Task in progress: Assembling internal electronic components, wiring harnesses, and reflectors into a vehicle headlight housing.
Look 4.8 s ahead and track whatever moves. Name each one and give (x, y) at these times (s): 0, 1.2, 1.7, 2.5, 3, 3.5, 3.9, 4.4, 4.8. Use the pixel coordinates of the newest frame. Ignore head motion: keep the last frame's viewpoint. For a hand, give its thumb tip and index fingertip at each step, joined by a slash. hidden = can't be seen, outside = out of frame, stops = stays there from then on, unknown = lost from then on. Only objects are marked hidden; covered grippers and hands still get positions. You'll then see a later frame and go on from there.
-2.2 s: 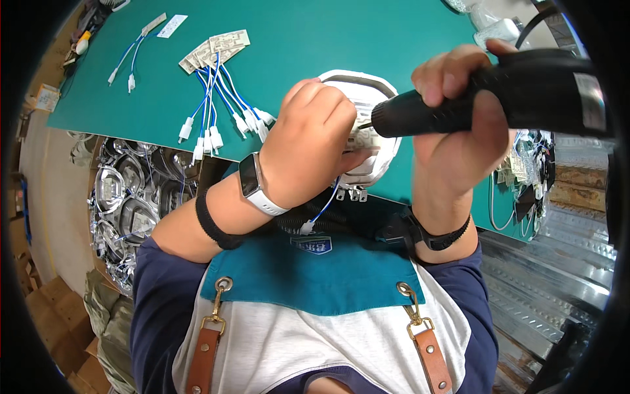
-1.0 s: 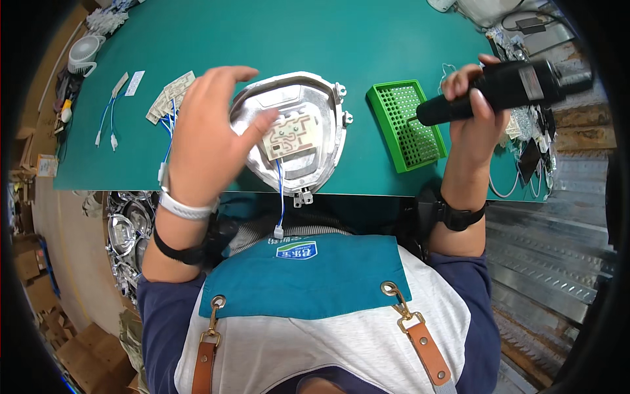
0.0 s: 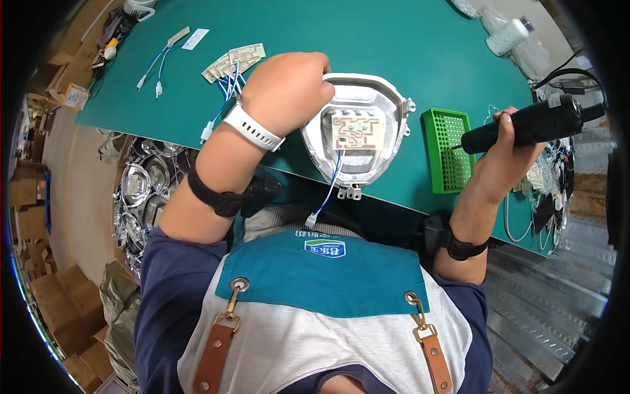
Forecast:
black electric screwdriver: (522, 124) (520, 131) (515, 132) (533, 151) (550, 172) (538, 168) (505, 100) (488, 138) (475, 126)
chrome headlight reflector: (354, 128) (247, 100) (131, 285) hidden hidden hidden hidden hidden hidden
circuit board with blue and white wires: (356, 132) (235, 122) hidden hidden hidden hidden hidden hidden hidden
circuit board with blue and white wires: hidden hidden hidden hidden (250, 55) (312, 44) (372, 110) (369, 143) (366, 142)
left hand: (321, 81)/(317, 73) (196, 105)/(202, 93) (126, 285)/(127, 282) (97, 175)/(95, 165) (247, 61)/(242, 47) (288, 65)/(294, 19) (359, 117)/(366, 89) (352, 156)/(365, 126) (351, 156)/(365, 127)
right hand: (506, 114)/(531, 110) (517, 114)/(518, 110) (516, 107)/(518, 108) (532, 133)/(540, 122) (554, 171)/(566, 136) (574, 191)/(579, 137) (515, 83)/(524, 42) (521, 150)/(520, 74) (483, 121)/(492, 62)

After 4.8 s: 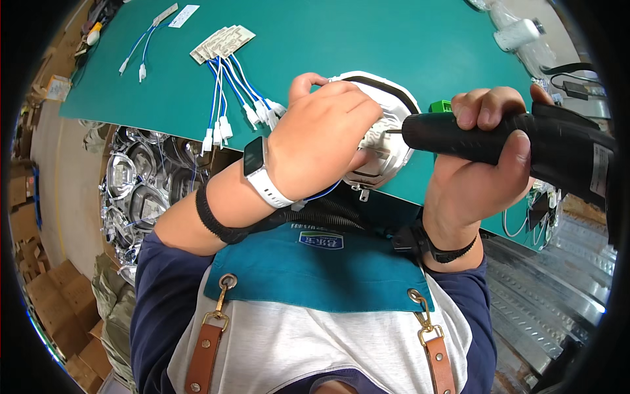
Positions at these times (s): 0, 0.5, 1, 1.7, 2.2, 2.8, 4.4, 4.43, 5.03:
black electric screwdriver: (512, 143) (502, 129) (506, 118) (542, 168) (539, 142) (541, 148) (556, 185) (558, 184) (538, 142)
chrome headlight reflector: (379, 128) (379, 128) (379, 128) (379, 128) (379, 128) (379, 128) (379, 128) (379, 128) (132, 215)
left hand: (359, 148)/(378, 118) (366, 143)/(380, 119) (369, 143)/(381, 119) (365, 146)/(376, 117) (365, 148)/(376, 118) (367, 150)/(380, 115) (364, 146)/(375, 115) (366, 148)/(377, 115) (101, 216)/(132, 188)
right hand: (526, 144)/(533, 77) (502, 143)/(505, 53) (503, 134)/(497, 49) (547, 159)/(561, 138) (541, 140)/(546, 108) (539, 128)/(549, 122) (581, 206)/(589, 151) (585, 210)/(593, 164) (539, 136)/(547, 110)

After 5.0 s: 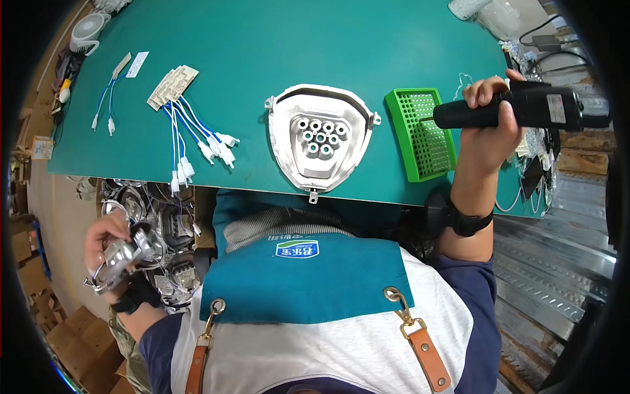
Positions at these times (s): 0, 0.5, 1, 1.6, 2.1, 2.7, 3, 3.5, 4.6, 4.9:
black electric screwdriver: (507, 109) (500, 89) (535, 155) (535, 184) (482, 140) (437, 110) (432, 101) (381, 63) (499, 83) (497, 86)
chrome headlight reflector: (126, 258) (113, 226) hidden hidden hidden hidden hidden hidden hidden hidden
circuit board with blue and white wires: hidden hidden hidden (121, 55) (320, 139) stops
left hand: (101, 263)/(123, 233) (112, 240)/(109, 240) (132, 128)/(127, 108) (134, 67)/(124, 52) (310, 150)/(319, 119) (312, 151)/(325, 124) stops
right hand: (505, 103)/(510, 70) (490, 70)/(503, 62) (528, 134)/(544, 128) (556, 201)/(551, 176) (542, 160)/(517, 72) (452, 98)/(435, 28) (437, 92)/(427, 29) (350, 76)/(357, 18) (512, 86)/(487, 42) (495, 63)/(493, 54)

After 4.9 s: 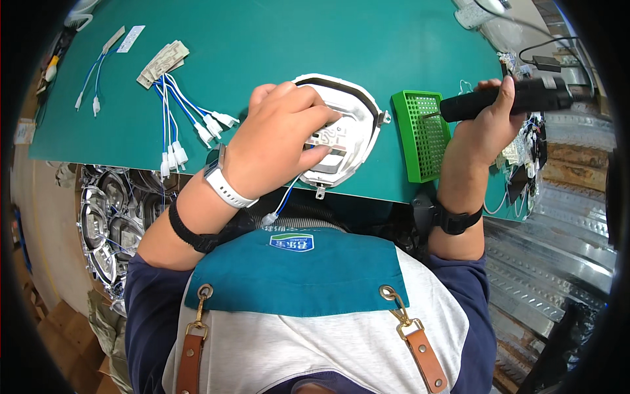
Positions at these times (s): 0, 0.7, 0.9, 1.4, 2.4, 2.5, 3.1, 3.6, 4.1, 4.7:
black electric screwdriver: (505, 99) (481, 139) (466, 128) (456, 116) (524, 121) (503, 110) (480, 97) (480, 141) stops
chrome headlight reflector: (333, 128) (333, 128) (333, 128) (333, 128) (190, 231) (115, 248) (91, 279) hidden hidden hidden
circuit board with blue and white wires: (326, 135) (335, 137) (338, 139) (338, 138) (189, 221) (116, 241) (91, 277) hidden hidden hidden
small bunch of wired circuit boards: (166, 83) (166, 83) (166, 83) (166, 83) (166, 83) (166, 83) (166, 83) (166, 83) (176, 74) (220, 114)
left hand: (319, 144)/(335, 119) (325, 148)/(340, 120) (326, 149)/(341, 123) (326, 149)/(340, 123) (185, 237)/(168, 195) (121, 259)/(102, 231) (101, 280)/(90, 280) (78, 213)/(65, 195) (120, 133)/(120, 103) (212, 217)/(211, 192)
right hand: (506, 79)/(503, 69) (522, 161)/(513, 79) (484, 130)/(483, 56) (477, 118)/(467, 38) (518, 108)/(525, 102) (499, 107)/(508, 102) (481, 105)/(493, 95) (285, 194)/(268, 133) (187, 98)/(204, 82) (261, 140)/(267, 129)

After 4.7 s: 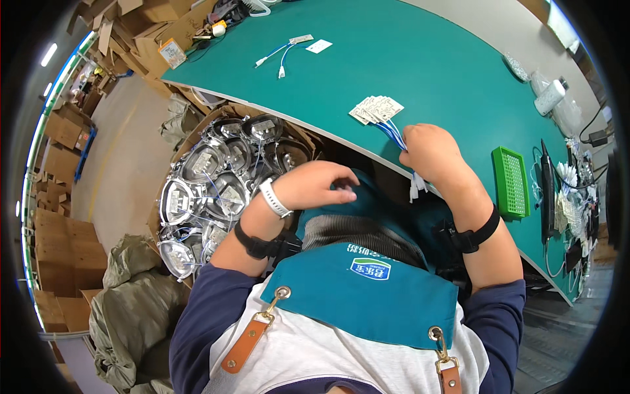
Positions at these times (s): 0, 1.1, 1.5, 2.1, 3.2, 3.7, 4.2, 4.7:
small bunch of wired circuit boards: (386, 124) (388, 172) (389, 180) (385, 187) (391, 191) (402, 199) (406, 197) (253, 28)
left hand: (353, 192)/(356, 176) (389, 184)/(398, 176) (379, 187)/(394, 184) (387, 199)/(405, 191) (385, 207)/(404, 194) (389, 221)/(389, 226) (394, 215)/(394, 218) (257, 33)/(262, 32)
right hand: (409, 152)/(414, 147) (428, 172)/(428, 174) (435, 189)/(438, 187) (417, 219)/(426, 215) (428, 191)/(432, 191) (405, 203)/(417, 157) (409, 206)/(419, 191) (472, 207)/(476, 190)

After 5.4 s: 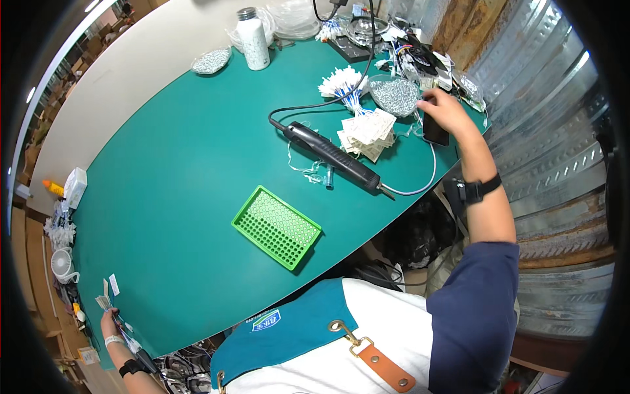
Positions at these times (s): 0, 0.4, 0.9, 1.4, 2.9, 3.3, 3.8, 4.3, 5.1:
small bunch of wired circuit boards: (108, 307) (116, 288) (124, 244) (120, 245) (115, 298) (101, 355) (123, 297) (167, 254) (281, 107)
large bundle of wired circuit boards: (358, 113) (358, 113) (352, 108) (385, 81) (457, 57) (156, 256) (154, 263) stops
left hand: (107, 307)/(112, 309) (115, 288)/(121, 293) (124, 248)/(134, 249) (118, 245)/(128, 249) (114, 308)/(123, 316) (105, 369)/(125, 382) (122, 311)/(152, 324) (174, 267)/(198, 254) (198, 299)/(203, 281)
right hand: (417, 103)/(423, 97) (380, 105)/(389, 112) (346, 110)/(354, 101) (381, 82)/(384, 73) (466, 58)/(447, 20) (167, 257)/(162, 262) (178, 321)/(166, 282) (218, 292)/(221, 267) (314, 143)/(321, 155)

